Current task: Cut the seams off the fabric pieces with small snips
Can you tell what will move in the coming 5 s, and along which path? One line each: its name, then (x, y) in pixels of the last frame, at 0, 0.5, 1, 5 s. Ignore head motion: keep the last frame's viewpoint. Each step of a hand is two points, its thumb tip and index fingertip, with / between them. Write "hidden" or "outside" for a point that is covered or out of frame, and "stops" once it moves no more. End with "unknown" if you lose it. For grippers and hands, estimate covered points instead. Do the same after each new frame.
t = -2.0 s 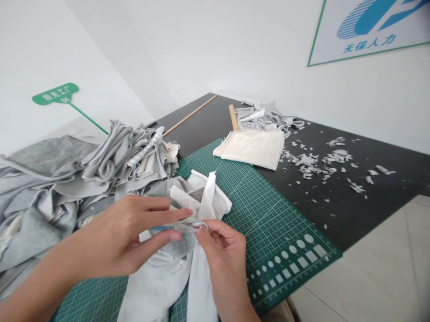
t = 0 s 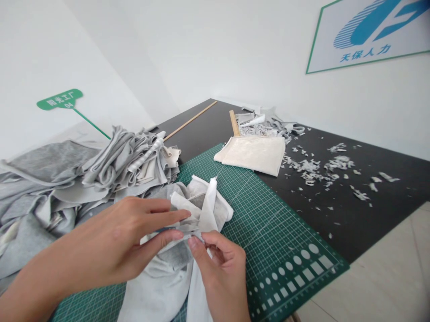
small blue-handled snips: (168, 230) (141, 232) (153, 244) hidden
white and grey fabric piece: (178, 255) (177, 249) (178, 247) (191, 216)
left hand: (175, 234)/(195, 212) (150, 239)/(159, 219) (155, 250)/(165, 234) unknown
right hand: (192, 240)/(191, 249) (196, 233)/(194, 232) (209, 213)/(203, 218) (190, 214)/(192, 225)

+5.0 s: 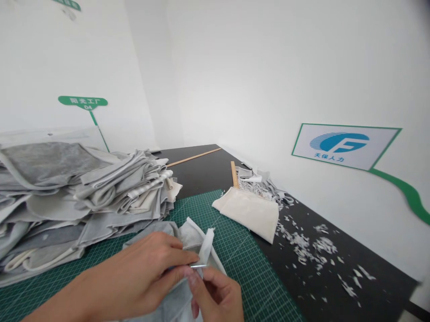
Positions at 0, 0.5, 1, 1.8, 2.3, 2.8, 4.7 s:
small blue-handled snips: hidden (152, 266) (129, 298) outside outside outside outside
white and grey fabric piece: (178, 273) (178, 289) (151, 319) outside outside outside (125, 297)
right hand: (190, 273)/(184, 290) (200, 274)/(193, 280) (177, 295)/(180, 277) (190, 293)/(188, 299) (214, 264)/(217, 253) (169, 310)/(175, 272) (201, 316)/(165, 290)

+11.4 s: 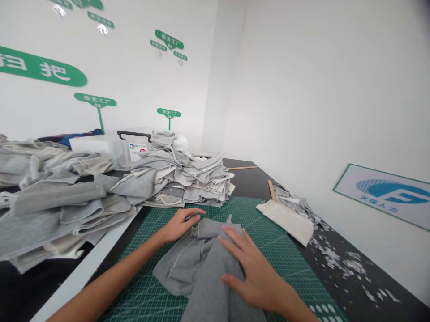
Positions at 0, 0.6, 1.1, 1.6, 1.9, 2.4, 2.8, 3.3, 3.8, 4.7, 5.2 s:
small blue-handled snips: (190, 216) (196, 223) (167, 216) (188, 241) (179, 225) (164, 214) (165, 216) (169, 217) stops
wide grey fabric piece: (205, 268) (210, 255) (205, 254) (208, 261) (208, 256) (213, 259) (217, 270) (313, 189) (221, 123) (171, 143) (171, 143)
left hand: (201, 217)/(203, 214) (196, 220)/(202, 225) (180, 218)/(180, 221) (200, 245)/(195, 252) (189, 225)/(191, 223) (175, 213)/(174, 210) (175, 213)/(173, 213) (177, 215)/(177, 215) (178, 215)/(177, 215) (177, 216)/(177, 213) (178, 220)/(177, 216)
right hand: (228, 279)/(222, 238) (214, 251)/(212, 230) (225, 236)/(220, 229) (226, 234)/(221, 227) (227, 235)/(227, 216) (218, 253)/(203, 216) (223, 246)/(222, 241) (326, 178)/(331, 182) (229, 112)/(231, 117) unknown

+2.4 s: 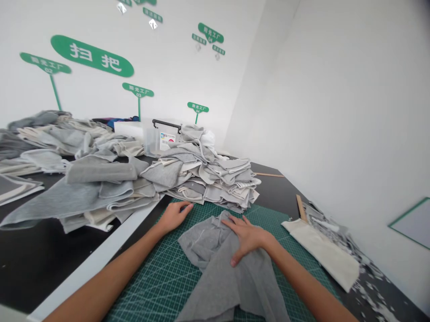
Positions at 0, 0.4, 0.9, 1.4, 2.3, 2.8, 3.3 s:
wide grey fabric piece: (225, 267) (229, 281) (389, 226) (259, 122) (201, 137) stops
left hand: (194, 208)/(193, 205) (194, 209)/(192, 207) (197, 211)/(196, 211) (197, 211)/(195, 211) (196, 212)/(195, 209) (196, 217)/(196, 212) (197, 216)/(196, 211)
right hand: (236, 265)/(222, 219) (243, 260)/(241, 254) (417, 217)/(424, 224) (272, 110)/(273, 115) unknown

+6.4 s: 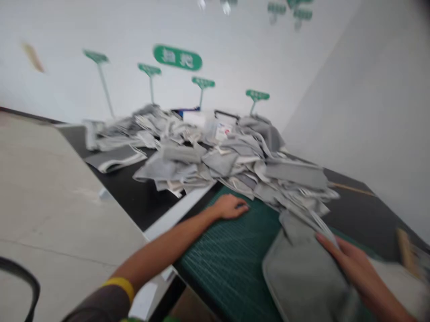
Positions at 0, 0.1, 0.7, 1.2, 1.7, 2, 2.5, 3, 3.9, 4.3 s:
small blue-handled snips: (240, 205) (238, 210) (239, 211) (241, 212) (290, 244) (280, 238) (289, 252) (284, 251) (289, 253) (287, 253)
long grey seamed fabric piece: hidden outside outside outside (290, 306) (291, 285) stops
left hand: (249, 216)/(247, 212) (248, 217)/(248, 212) (247, 218)/(246, 211) (248, 217)/(247, 211) (305, 252)/(300, 243) (296, 246)/(290, 244) (299, 260)/(298, 255) stops

